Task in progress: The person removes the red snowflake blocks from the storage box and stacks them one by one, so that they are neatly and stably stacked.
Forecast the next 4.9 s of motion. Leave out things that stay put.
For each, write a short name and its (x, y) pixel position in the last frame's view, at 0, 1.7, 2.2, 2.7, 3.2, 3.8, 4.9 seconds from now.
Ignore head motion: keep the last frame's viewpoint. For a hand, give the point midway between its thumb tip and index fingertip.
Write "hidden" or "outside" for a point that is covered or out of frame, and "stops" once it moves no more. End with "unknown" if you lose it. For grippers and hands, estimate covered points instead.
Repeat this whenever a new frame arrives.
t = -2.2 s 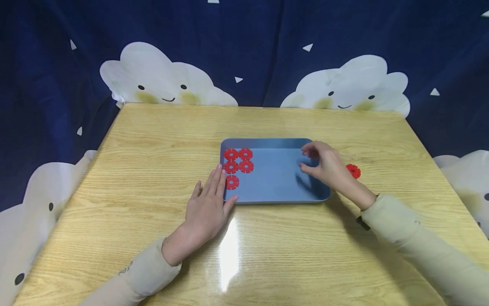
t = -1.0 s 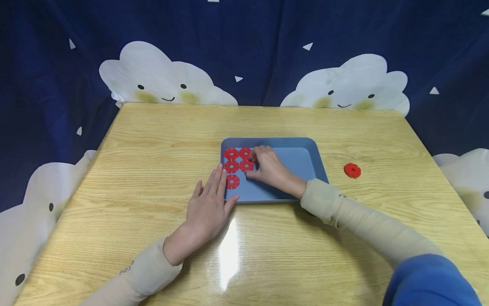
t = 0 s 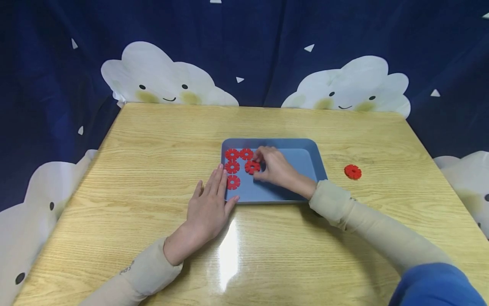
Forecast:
red snowflake block: (252, 167) (343, 162) (353, 169) (353, 171) (353, 171) hidden (354, 171)
right hand: (256, 167) (349, 165) (358, 170) (358, 171) (358, 169) (321, 157) (256, 158)

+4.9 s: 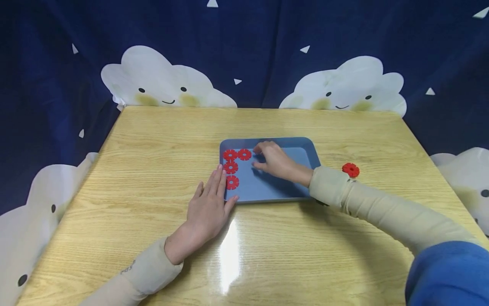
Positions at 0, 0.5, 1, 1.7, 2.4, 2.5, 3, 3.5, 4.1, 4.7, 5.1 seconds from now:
red snowflake block: (244, 155) (244, 155) (244, 155) (250, 157) (295, 155) (304, 155) (345, 162) (350, 168) stops
right hand: (255, 158) (249, 154) (247, 155) (254, 156) (301, 155) (311, 154) (350, 162) (355, 168) (357, 169) (327, 157) (274, 163)

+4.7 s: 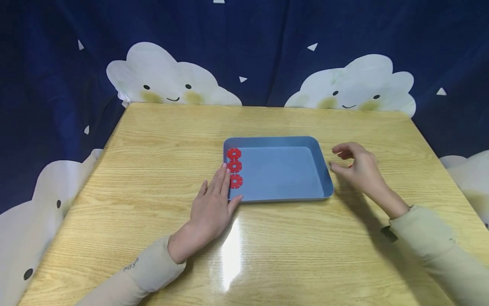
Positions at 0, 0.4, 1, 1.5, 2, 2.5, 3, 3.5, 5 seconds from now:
red snowflake block: (235, 181) (235, 181) (235, 181) (235, 181) (236, 182) (238, 182) (252, 172) (277, 165) (357, 166)
right hand: (334, 157) (279, 163) (241, 179) (238, 181) (239, 182) (242, 180) (256, 171) (283, 165) (362, 166)

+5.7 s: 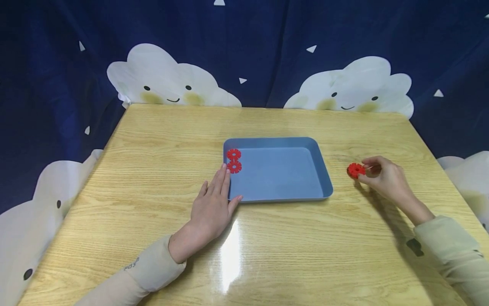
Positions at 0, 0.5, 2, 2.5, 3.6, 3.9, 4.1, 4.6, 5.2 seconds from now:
red snowflake block: (235, 167) (235, 167) (235, 167) (235, 167) (235, 167) (238, 166) (243, 166) (259, 162) (284, 160)
right hand: (362, 170) (362, 170) (263, 160) (242, 168) (238, 168) (241, 167) (246, 165) (264, 162) (289, 161)

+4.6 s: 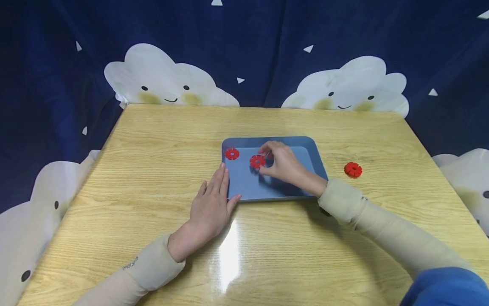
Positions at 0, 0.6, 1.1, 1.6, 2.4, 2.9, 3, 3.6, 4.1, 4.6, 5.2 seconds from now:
red snowflake block: (258, 162) (282, 159) (312, 157) (334, 161) (353, 165) stops
right hand: (262, 161) (287, 160) (317, 158) (340, 162) (358, 167) (359, 168) (359, 168) (359, 168) (339, 157) (289, 146) (259, 143)

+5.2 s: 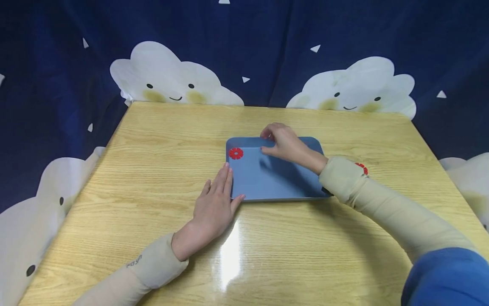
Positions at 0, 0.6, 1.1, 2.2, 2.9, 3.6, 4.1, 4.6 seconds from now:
red snowflake block: (236, 153) (236, 153) (236, 153) (247, 148) (278, 149) (327, 157) (352, 164) (360, 167)
right hand: (264, 143) (243, 154) (240, 154) (250, 150) (283, 150) (332, 158) (358, 166) (365, 169)

